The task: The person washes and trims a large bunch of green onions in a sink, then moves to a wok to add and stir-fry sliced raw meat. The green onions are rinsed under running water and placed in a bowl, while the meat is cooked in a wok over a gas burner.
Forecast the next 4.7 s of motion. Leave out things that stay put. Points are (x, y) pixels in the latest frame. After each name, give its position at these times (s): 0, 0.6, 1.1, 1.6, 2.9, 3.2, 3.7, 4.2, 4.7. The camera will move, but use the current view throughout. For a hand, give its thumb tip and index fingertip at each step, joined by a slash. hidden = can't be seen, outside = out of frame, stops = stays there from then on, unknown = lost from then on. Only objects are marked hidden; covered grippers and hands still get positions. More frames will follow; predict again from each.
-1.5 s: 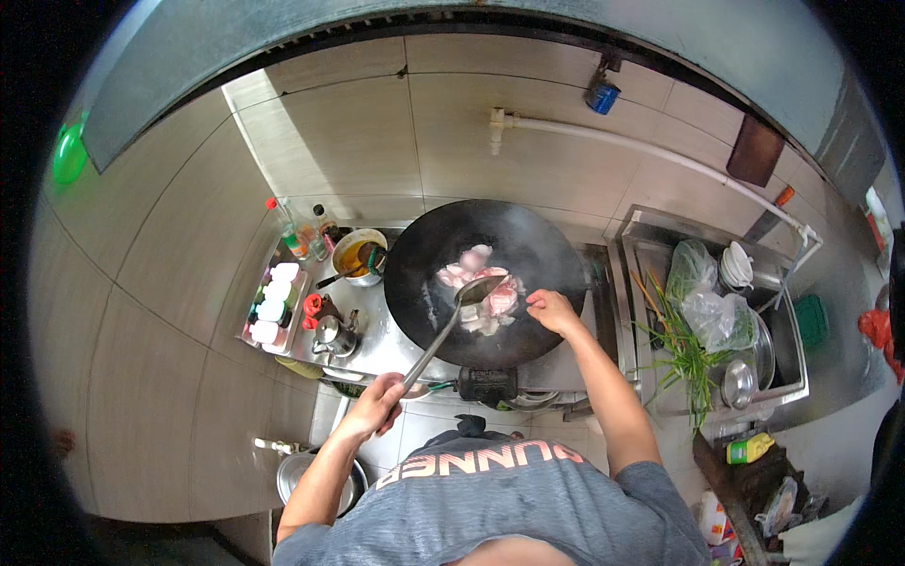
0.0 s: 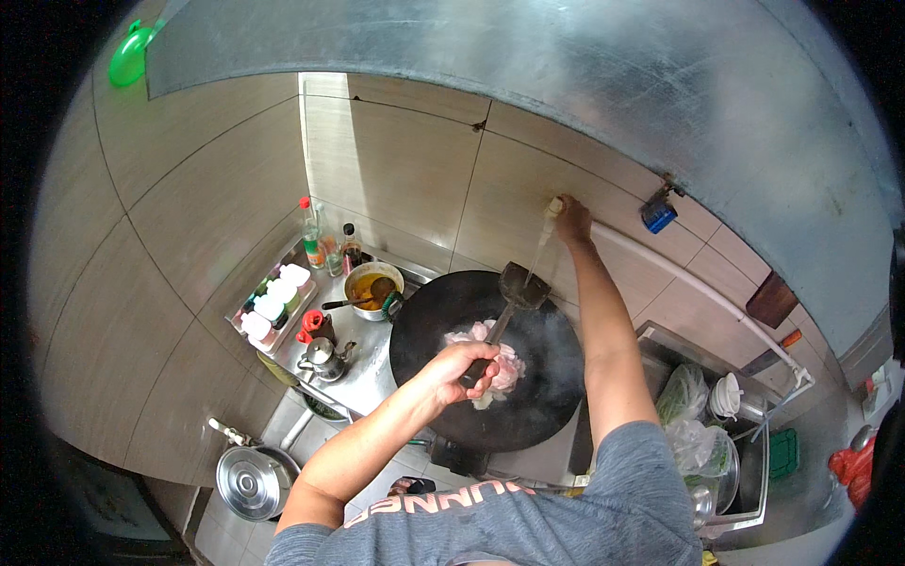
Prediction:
metal wok spatula: (502, 321) (467, 354) (413, 378) (395, 385) (408, 392) (420, 397) (408, 396) (405, 400) (407, 394)
left hand: (496, 346)/(500, 353) (445, 401)/(433, 356) (388, 445)/(385, 417) (367, 456)/(364, 423) (381, 448)/(378, 424) (390, 449)/(383, 418) (386, 456)/(376, 425) (389, 459)/(378, 430) (389, 450)/(382, 423)
right hand: (557, 206)/(558, 197) (545, 205)/(556, 172) (488, 372)/(507, 347) (497, 380)/(492, 361) (503, 377)/(501, 364) (515, 368)/(519, 359) (481, 387)/(492, 351) (482, 383)/(498, 359) (491, 367)/(505, 358)

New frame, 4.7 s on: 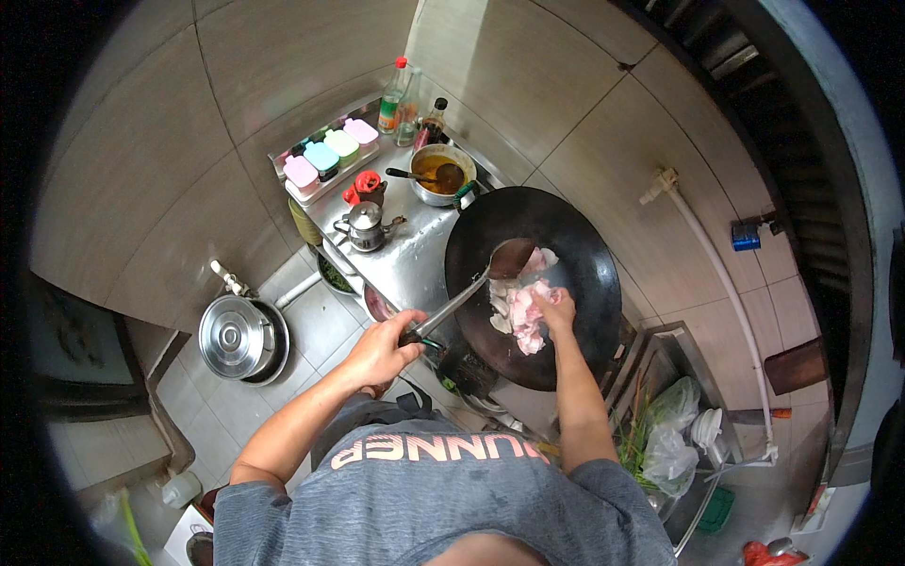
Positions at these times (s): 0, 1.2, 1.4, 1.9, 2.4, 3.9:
metal wok spatula: (464, 294) (461, 291) (463, 300) (462, 294) (467, 291) (502, 326)
sliced raw pork: (523, 301) (529, 295) (529, 298) (530, 297) (529, 294) (559, 318)
left hand: (421, 350)/(422, 317) (419, 350)/(420, 320) (421, 354)/(424, 325) (420, 351)/(423, 322) (431, 342)/(434, 313) (430, 324)/(457, 288)
right hand: (533, 296)/(548, 293) (541, 306)/(550, 291) (535, 313)/(544, 292) (535, 308)/(548, 290) (552, 305)/(569, 290) (578, 504)/(585, 498)

